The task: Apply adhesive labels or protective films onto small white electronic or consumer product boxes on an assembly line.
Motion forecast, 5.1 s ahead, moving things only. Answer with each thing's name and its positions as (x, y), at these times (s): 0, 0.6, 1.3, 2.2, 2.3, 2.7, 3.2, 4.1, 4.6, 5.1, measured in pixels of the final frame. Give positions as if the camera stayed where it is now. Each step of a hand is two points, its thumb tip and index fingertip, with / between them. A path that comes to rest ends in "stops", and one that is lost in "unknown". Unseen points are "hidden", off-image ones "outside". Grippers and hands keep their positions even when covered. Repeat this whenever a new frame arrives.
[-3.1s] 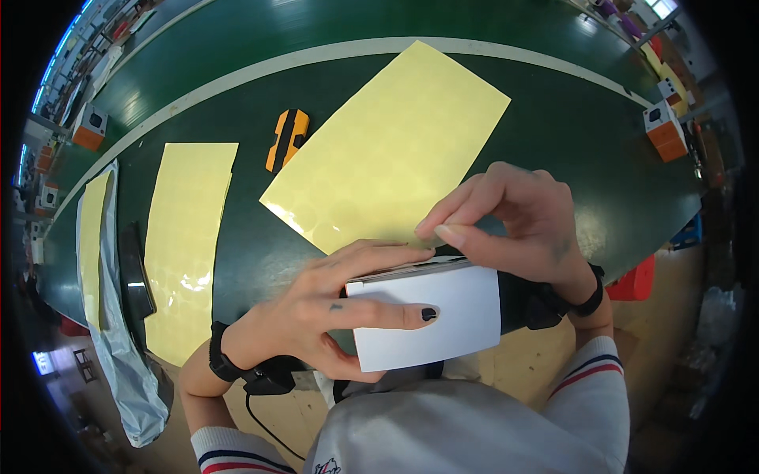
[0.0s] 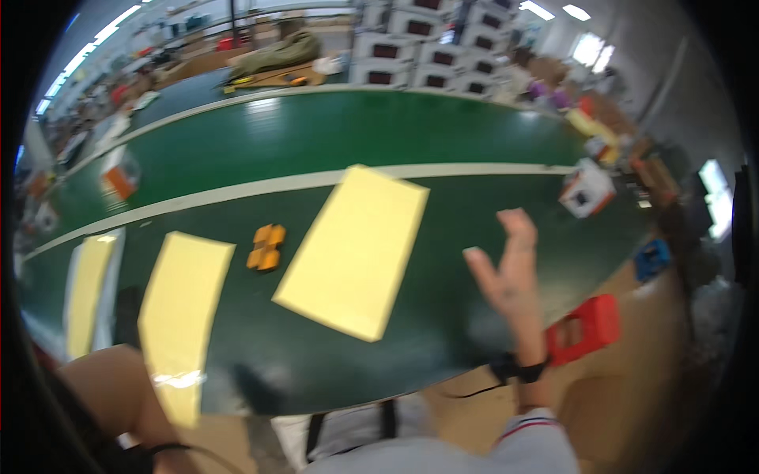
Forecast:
yellow sticker sheet: (353, 251) (353, 251) (353, 251) (350, 250) (338, 259) (344, 268) (350, 274) (350, 279) (364, 281) (362, 281)
clear round sticker: hidden hidden hidden hidden hidden hidden hidden (314, 330) (337, 291) (353, 286)
right hand: (477, 250)/(507, 210) (444, 275)/(469, 229) (378, 337)/(367, 272) (367, 305)/(354, 280) (348, 318)/(338, 289) (329, 347)/(324, 295) (326, 330)/(322, 312) (324, 329)/(322, 315) (342, 287)/(345, 284) (361, 274)/(361, 278)

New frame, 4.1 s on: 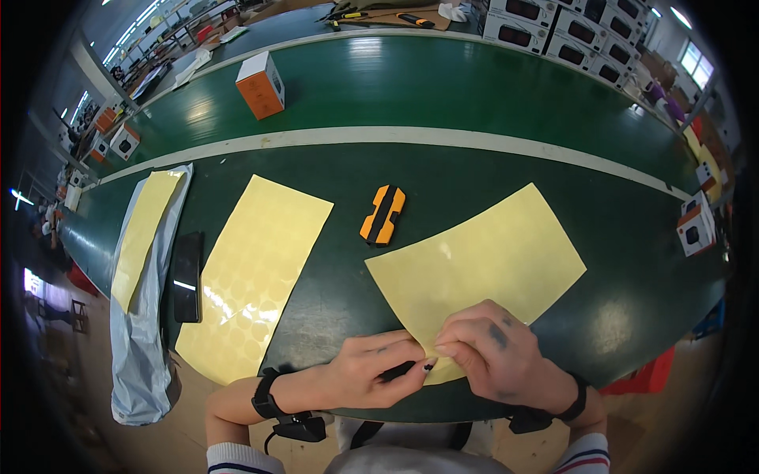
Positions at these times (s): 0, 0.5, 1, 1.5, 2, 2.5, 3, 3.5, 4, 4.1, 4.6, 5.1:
white and orange product box: (261, 87) (261, 87) (261, 87) (291, 77) (321, 80) (458, 366) (455, 397) (453, 403) (450, 409) (450, 410) (444, 408) (438, 394)
clear round sticker: (432, 351) (472, 304) (482, 291) (486, 283) (522, 251) (523, 257) (477, 337) (470, 354) (471, 356) (471, 356) hidden hidden
left hand: (424, 364)/(428, 357) (423, 359)/(429, 353) (326, 185)/(318, 157) (311, 74)/(282, 70) (314, 98)/(307, 68) (409, 404)/(454, 369) (425, 417)/(460, 403) (425, 410)/(457, 405) (428, 409)/(455, 407) (428, 410)/(455, 406) (422, 408)/(454, 407) (412, 415)/(432, 387)
right hand: (442, 348)/(449, 336) (481, 301)/(483, 297) (497, 280)/(493, 284) (499, 279)/(496, 280) (537, 238)/(530, 244) (537, 252)/(532, 250) (486, 331)/(487, 318) (485, 353)/(486, 339) (483, 356)/(490, 340) (487, 359)/(491, 340) (477, 407)/(498, 399) (487, 444)/(507, 418)

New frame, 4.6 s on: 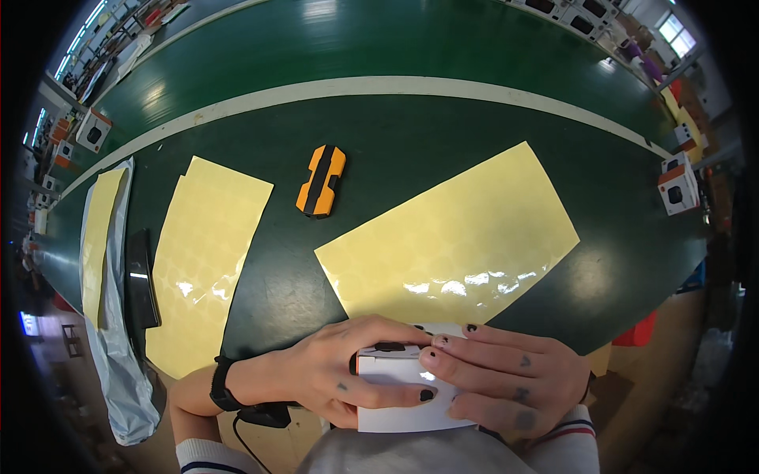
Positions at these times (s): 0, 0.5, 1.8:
white and orange product box: (421, 384) (413, 368) (691, 215)
left hand: (388, 402)/(421, 405) (380, 408)/(395, 381) (379, 345)/(388, 294)
right hand: (447, 404)/(471, 397) (464, 440)/(483, 416) (638, 262)/(681, 259)

